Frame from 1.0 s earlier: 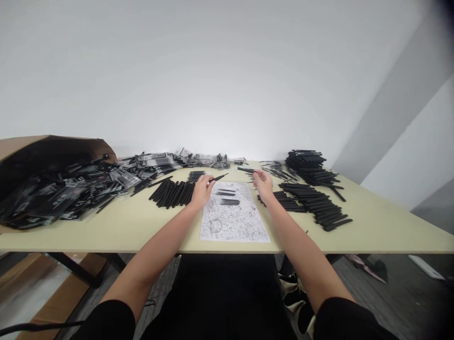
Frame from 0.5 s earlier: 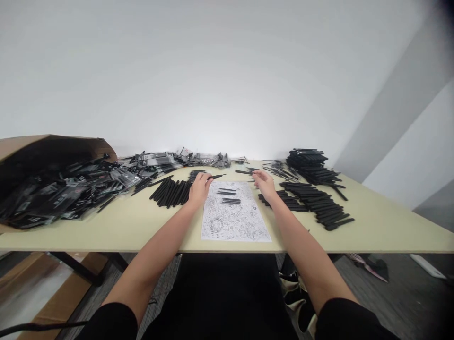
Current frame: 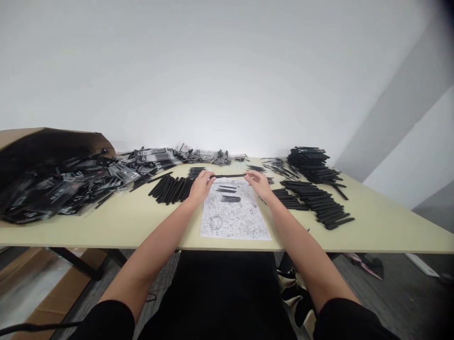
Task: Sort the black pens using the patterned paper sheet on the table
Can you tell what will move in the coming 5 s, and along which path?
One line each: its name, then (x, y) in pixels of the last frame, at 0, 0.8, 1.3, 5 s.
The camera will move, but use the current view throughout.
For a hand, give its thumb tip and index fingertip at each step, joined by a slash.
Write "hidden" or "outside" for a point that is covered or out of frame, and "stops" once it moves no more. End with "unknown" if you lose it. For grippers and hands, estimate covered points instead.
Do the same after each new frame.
black pen (barrel): (233, 176) (232, 177) (231, 178) (221, 186)
left hand: (214, 178)/(216, 177) (217, 182)/(218, 179) (218, 183)/(222, 181) (222, 185)/(215, 186)

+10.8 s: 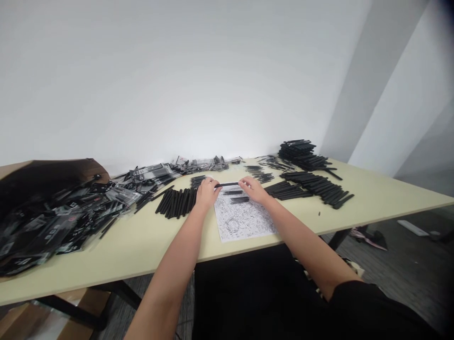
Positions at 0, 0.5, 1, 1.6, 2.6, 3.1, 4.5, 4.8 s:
black pen (barrel): (229, 184) (229, 184) (223, 178) (207, 177) hidden hidden hidden hidden
left hand: (221, 187)/(219, 186) (220, 188)/(219, 187) (216, 183)/(213, 181) (200, 179)/(200, 172) (188, 189)/(180, 178) (189, 192)/(182, 183) (216, 191)/(219, 183) (217, 191)/(219, 181)
right hand: (239, 183)/(239, 187) (239, 184)/(238, 184) (238, 185)/(238, 185) (240, 187)/(239, 188) (256, 183)/(254, 184) (261, 188)/(261, 188) (263, 187)/(260, 189) (256, 180)/(255, 183)

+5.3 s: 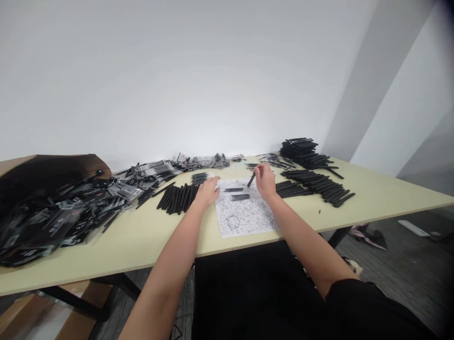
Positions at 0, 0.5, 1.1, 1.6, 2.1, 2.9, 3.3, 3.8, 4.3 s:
second black pen (barrel): (252, 178) (242, 176) (234, 179) (234, 179) (234, 180) (233, 181) stops
right hand: (256, 167)/(255, 167) (258, 164)/(258, 169) (248, 168)/(250, 173) (246, 171)/(250, 172) (246, 173)/(249, 173) (244, 177)/(244, 177) (238, 183)/(235, 178) (235, 184)/(234, 183) (236, 185)/(235, 183)

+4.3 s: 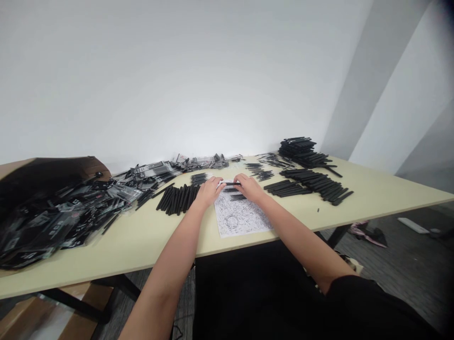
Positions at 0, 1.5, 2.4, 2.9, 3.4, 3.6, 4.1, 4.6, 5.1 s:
left hand: (224, 184)/(223, 183) (224, 186)/(225, 182) (225, 185)/(223, 186) (223, 187)/(224, 181) (223, 184)/(222, 186) (222, 183)/(221, 187) (223, 186)/(225, 183) (222, 183)/(221, 187) (215, 181)/(215, 185)

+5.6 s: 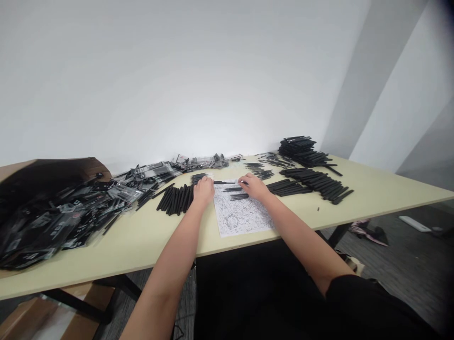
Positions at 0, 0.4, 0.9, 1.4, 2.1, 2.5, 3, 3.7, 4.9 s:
second black pen (barrel): (220, 182) (219, 184) (220, 183) (229, 191) (229, 191) (226, 186) (224, 179) (217, 174) (216, 174)
second black pen tip section: (244, 182) (247, 183) (253, 184) (254, 186) (256, 184) (250, 188) (246, 189) (248, 180) (251, 177)
left hand: (212, 181)/(212, 184) (210, 184)/(210, 185) (213, 182)/(214, 186) (224, 187)/(224, 192) (223, 187)/(223, 193) (220, 183)/(222, 188) (217, 179)/(219, 183) (209, 173)/(213, 177) (209, 174)/(212, 177)
right hand: (240, 183)/(238, 184) (244, 184)/(243, 185) (249, 186)/(248, 187) (249, 188)/(248, 189) (253, 186)/(251, 187) (243, 194)/(242, 195) (242, 195)/(241, 196) (249, 182)/(244, 180) (251, 179)/(249, 174)

